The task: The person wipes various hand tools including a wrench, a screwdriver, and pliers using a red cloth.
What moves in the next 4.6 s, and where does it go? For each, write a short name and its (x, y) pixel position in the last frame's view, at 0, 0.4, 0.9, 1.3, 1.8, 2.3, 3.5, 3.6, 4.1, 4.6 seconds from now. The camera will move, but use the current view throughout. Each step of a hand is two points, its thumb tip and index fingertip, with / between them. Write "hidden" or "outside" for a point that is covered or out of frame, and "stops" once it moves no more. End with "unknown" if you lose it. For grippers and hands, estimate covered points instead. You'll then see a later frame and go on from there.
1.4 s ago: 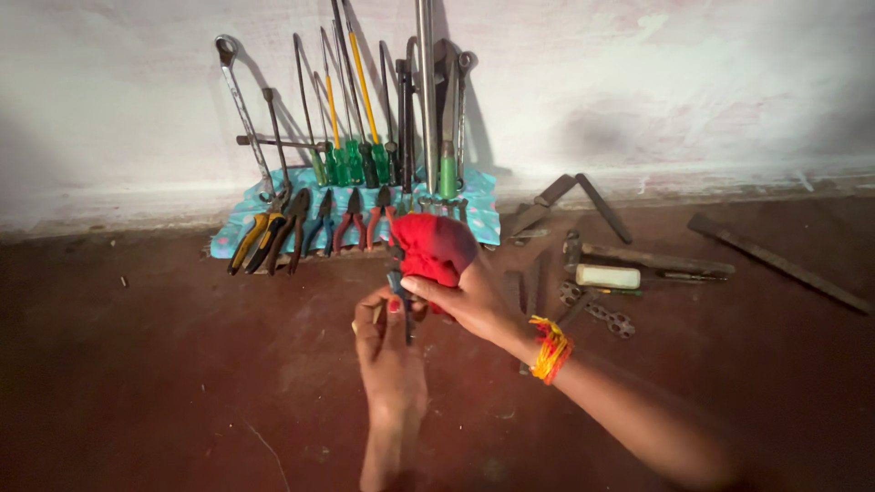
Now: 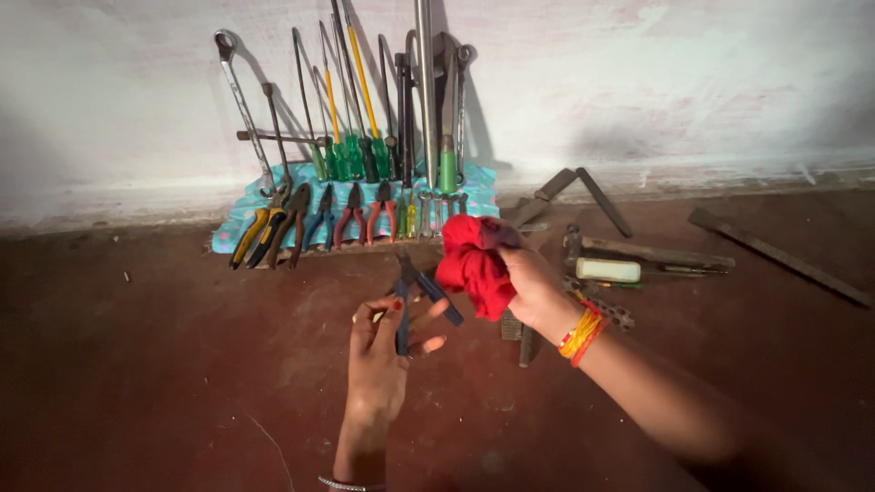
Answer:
red cloth: (474, 262) (452, 263) (483, 243) (474, 229) (492, 229) (463, 236) (440, 254) (440, 240) (465, 239) (450, 249)
small cutting pliers with dark blue handles: (414, 290) (413, 289) (402, 290) (421, 287) (434, 286) (430, 284) (431, 299) (431, 300) (404, 252) (382, 252)
left hand: (392, 305)/(398, 301) (423, 312)/(420, 293) (418, 303)/(398, 290) (439, 292)/(414, 281) (448, 295)/(414, 281) (444, 291)/(404, 279) (397, 275)/(425, 270) (402, 269)/(441, 282) (397, 271)/(410, 252) (368, 266)/(380, 242)
right hand: (484, 242)/(472, 228) (439, 282)/(445, 228) (474, 243)/(474, 219) (476, 251)/(475, 200) (493, 230)/(485, 195) (485, 268)/(450, 232) (430, 297)/(426, 260) (422, 278)/(421, 246) (448, 236)/(465, 214) (458, 315)/(438, 272)

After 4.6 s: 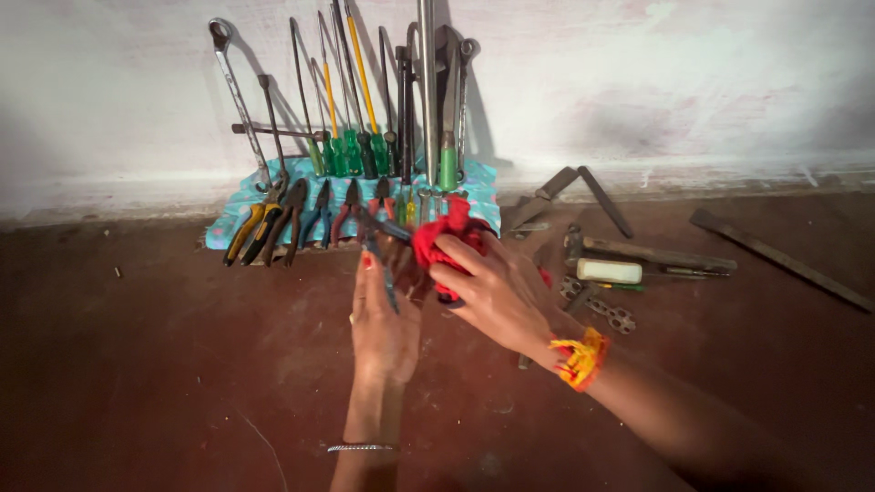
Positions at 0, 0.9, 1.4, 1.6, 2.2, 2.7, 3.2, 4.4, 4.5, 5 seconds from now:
red cloth: (450, 246) (436, 304) (427, 231) (445, 272) (439, 274) (458, 255) (473, 195) (412, 292) (415, 291) (427, 261)
small cutting pliers with dark blue handles: (380, 247) (370, 252) (386, 264) (389, 258) (401, 241) (389, 269) (417, 290) hidden hidden (401, 299)
left hand: (366, 262)/(378, 238) (350, 260)/(367, 215) (370, 265)/(380, 239) (376, 262)/(392, 239) (397, 261)/(391, 224) (365, 255)/(399, 242) (394, 277)/(422, 259) (376, 274)/(410, 258) (376, 275)/(418, 259) (377, 278)/(406, 256)
right hand: (456, 312)/(437, 269) (444, 342)/(423, 300) (434, 291)/(409, 228) (412, 277)/(415, 213) (429, 249)/(435, 216) (447, 239)/(465, 195) (494, 177)/(501, 146) (427, 337)/(395, 289) (432, 328)/(402, 281) (434, 294)/(413, 240)

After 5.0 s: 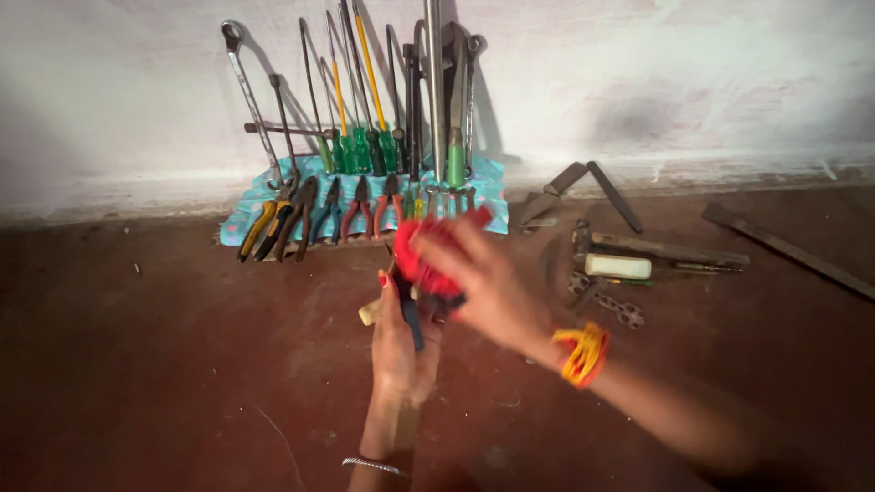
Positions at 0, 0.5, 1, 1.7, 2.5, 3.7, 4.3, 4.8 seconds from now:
red cloth: (432, 258) (468, 279) (408, 318) (411, 273) (459, 306) (403, 260) (454, 274) (388, 302)
small cutting pliers with dark blue handles: (407, 297) (384, 285) (391, 268) (378, 292) (349, 268) (398, 314) (359, 278) (374, 255)
left hand: (383, 275)/(412, 253) (349, 287)/(380, 261) (323, 292)/(400, 250) (347, 288)/(380, 259) (318, 272)/(324, 247) (370, 278)/(384, 249) (323, 279)/(338, 247) (302, 282)/(384, 242)
right hand: (440, 291)/(418, 238) (481, 317)/(447, 264) (419, 367)/(386, 316) (433, 301)/(391, 273) (451, 316)/(438, 280) (424, 289)/(376, 255) (470, 309)/(435, 264) (394, 347)/(368, 295)

